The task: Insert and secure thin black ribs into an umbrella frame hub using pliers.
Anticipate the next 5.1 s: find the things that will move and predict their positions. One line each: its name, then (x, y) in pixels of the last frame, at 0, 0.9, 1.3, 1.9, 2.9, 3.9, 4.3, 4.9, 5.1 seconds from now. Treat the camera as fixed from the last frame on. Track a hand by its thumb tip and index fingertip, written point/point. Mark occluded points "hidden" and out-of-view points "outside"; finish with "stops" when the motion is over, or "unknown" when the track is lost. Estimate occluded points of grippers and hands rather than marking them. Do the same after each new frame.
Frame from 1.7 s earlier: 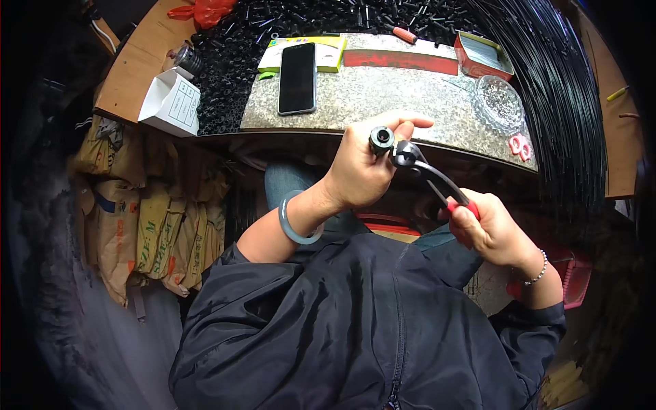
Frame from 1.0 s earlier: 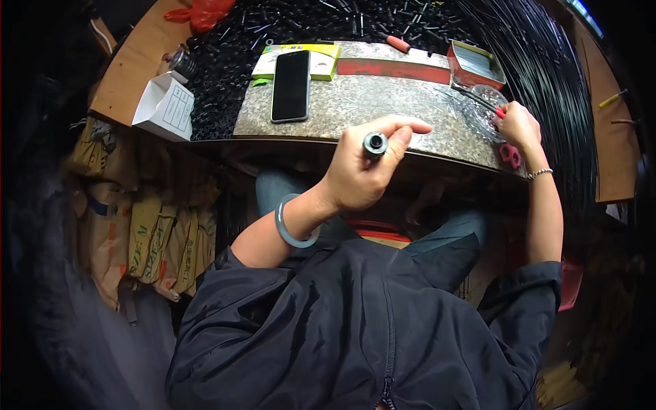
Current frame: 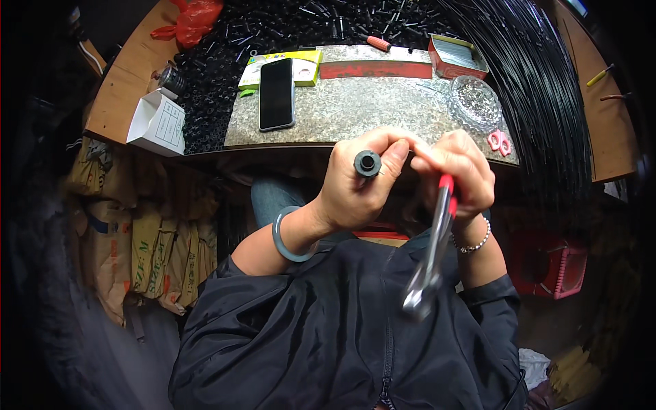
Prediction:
red-handled pliers: (437, 238) (415, 86) (415, 174) (421, 172) (422, 116) (445, 124) stops
assembled umbrella frame with round hub: (367, 164) (370, 155) (343, 124) (352, 120) (369, 202) hidden hidden hidden hidden
bundle of thin black ribs: hidden hidden hidden hidden hidden hidden (524, 52) (518, 15) (535, 16)
left hand: (407, 149)/(417, 145) (406, 149)/(415, 116) (381, 108)/(402, 99) (386, 107)/(408, 109) (378, 210)/(372, 194) (252, 244)/(240, 232) (268, 207)/(265, 195) (292, 208)/(290, 194) (313, 207)/(313, 194)
right hand: (410, 165)/(421, 147) (390, 157)/(398, 124) (440, 211)/(420, 176) (443, 199)/(433, 197) (444, 131)/(448, 109) (520, 96)/(529, 92) (518, 55)/(523, 56) (533, 37)/(540, 45) (552, 40)/(559, 46)

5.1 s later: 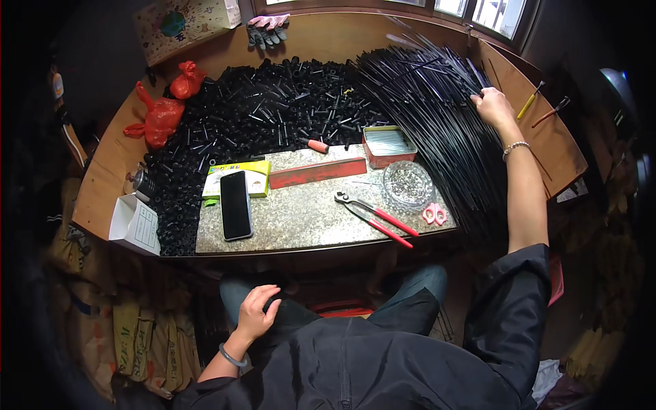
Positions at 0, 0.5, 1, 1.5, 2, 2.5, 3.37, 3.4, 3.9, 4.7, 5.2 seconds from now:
bundle of thin black ribs: (456, 76) (436, 60) (326, 139) (306, 167) (309, 164) (312, 161) (340, 170) (338, 171) (306, 193) (324, 247) (323, 251)
few extra thin black ribs: hidden hidden hidden hidden (451, 121) (471, 76) (353, 171) (351, 169) hidden hidden hidden
left hand: (279, 302)/(276, 291) (404, 182)/(342, 88) (335, 134)/(324, 107) (312, 144)/(326, 125) (324, 169)/(335, 140) (332, 166)/(340, 129) (345, 166)/(359, 143) (346, 167)/(358, 145) (304, 158)/(309, 138) (327, 258)/(355, 249) (327, 254)/(353, 248)
right hand: (474, 94)/(482, 96) (451, 104)/(447, 105) (399, 224)/(382, 192) (419, 147)/(420, 141) (448, 121)/(450, 120) (482, 87)/(487, 91) (393, 264)/(375, 260) (396, 259)/(378, 260) (358, 267)/(353, 266) (389, 143)/(391, 139) (388, 146)/(390, 142)

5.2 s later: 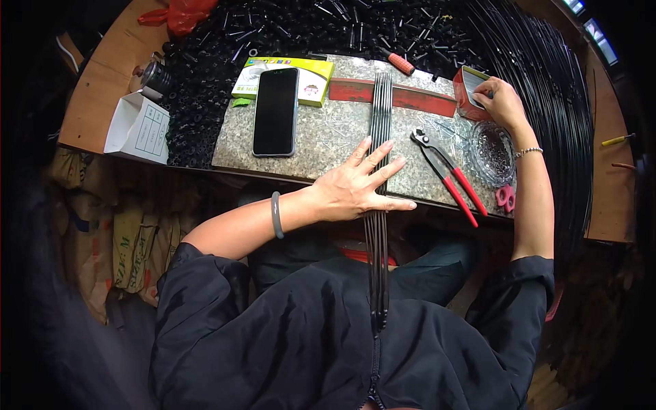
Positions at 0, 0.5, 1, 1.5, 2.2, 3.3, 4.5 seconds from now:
bundle of thin black ribs: (378, 195) (375, 191) (365, 185) (377, 196) hidden (379, 191) (382, 189)
short silver wire: hidden hidden hidden (418, 76) (396, 85) (392, 85) (387, 85)
right hand: (478, 96)/(481, 93) (408, 102)/(413, 105) (379, 102)/(389, 109) (423, 77)/(426, 77) (405, 82)/(407, 80) (404, 83)/(406, 83) (453, 63)/(456, 62)

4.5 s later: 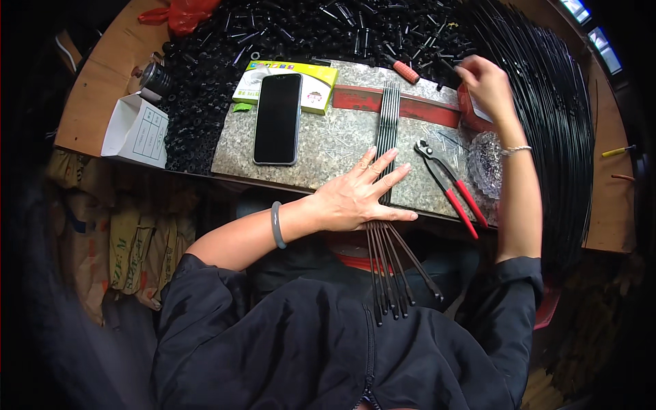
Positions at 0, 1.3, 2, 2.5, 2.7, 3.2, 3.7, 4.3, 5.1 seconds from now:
bundle of thin black ribs: (381, 200) (376, 202) (378, 199) (380, 198) (379, 198) (381, 199) (393, 196) (396, 231) (394, 250)
short silver wire: hidden (420, 76) (396, 88) (393, 86) (389, 86) (387, 85) hidden hidden hidden
left hand: (379, 214)/(416, 214) (374, 218)/(415, 213) (378, 218)/(418, 213) (384, 215)/(417, 215) (381, 214)/(416, 214) (382, 214)/(416, 215) (428, 262)/(461, 231) (421, 274)/(451, 239) (418, 273)/(448, 254)
right hand: (455, 72)/(458, 70) (431, 76)/(431, 77) (402, 87)/(405, 92) (400, 87)/(402, 91) (400, 88)/(397, 87) (398, 72)/(394, 66) (484, 106)/(485, 104) (470, 277)/(480, 277) (481, 285)/(488, 290)

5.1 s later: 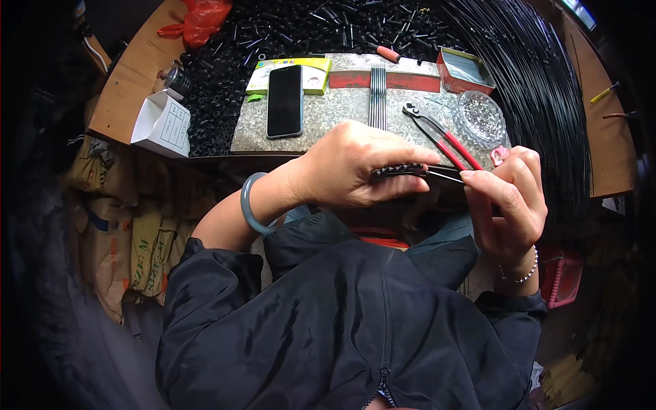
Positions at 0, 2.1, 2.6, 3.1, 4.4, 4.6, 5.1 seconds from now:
bundle of thin black ribs: (384, 164) (388, 166) (390, 166) (386, 166) (380, 153) (388, 163) (449, 220)
pair of short silver wires: (445, 173) (441, 172) (436, 173) (434, 170) (412, 169) (462, 184) hidden
left hand: (411, 185)/(433, 162) (416, 191)/(430, 167) (422, 194)/(436, 170) (415, 188)/(433, 165) (356, 175)/(399, 127) (372, 156)/(392, 111) (393, 192)/(387, 198)
right hand: (470, 182)/(472, 173) (463, 178)/(468, 169) (458, 176)/(455, 167) (455, 177)/(455, 162) (382, 214)/(396, 137) (373, 175)/(390, 182) (507, 293)/(478, 241)

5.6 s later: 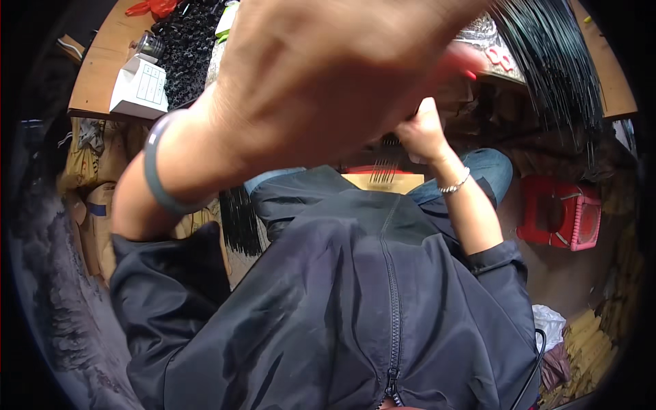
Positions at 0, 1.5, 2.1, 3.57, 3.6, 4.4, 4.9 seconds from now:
bundle of thin black ribs: (390, 149) (403, 151) (390, 189) (379, 194) stops
short silver wire: hidden hidden (406, 84) (389, 85) stops
long black plastic runner hub: hidden hidden (302, 46) (323, 71) (323, 71) (320, 77) (318, 80)
small black plastic hub: hidden hidden (314, 48) (359, 67) (359, 66) (360, 74) (358, 75)
left hand: (453, 72)/(432, 12) outside (324, 45)/(342, 55) (357, 71)/(367, 74) (357, 72)/(366, 75) stops
right hand: (374, 111)/(371, 114) (422, 79)/(396, 93) (397, 100)/(383, 107) (376, 109)/(363, 114) (376, 109)/(364, 113) (378, 111)/(364, 115) (373, 111)/(360, 116)

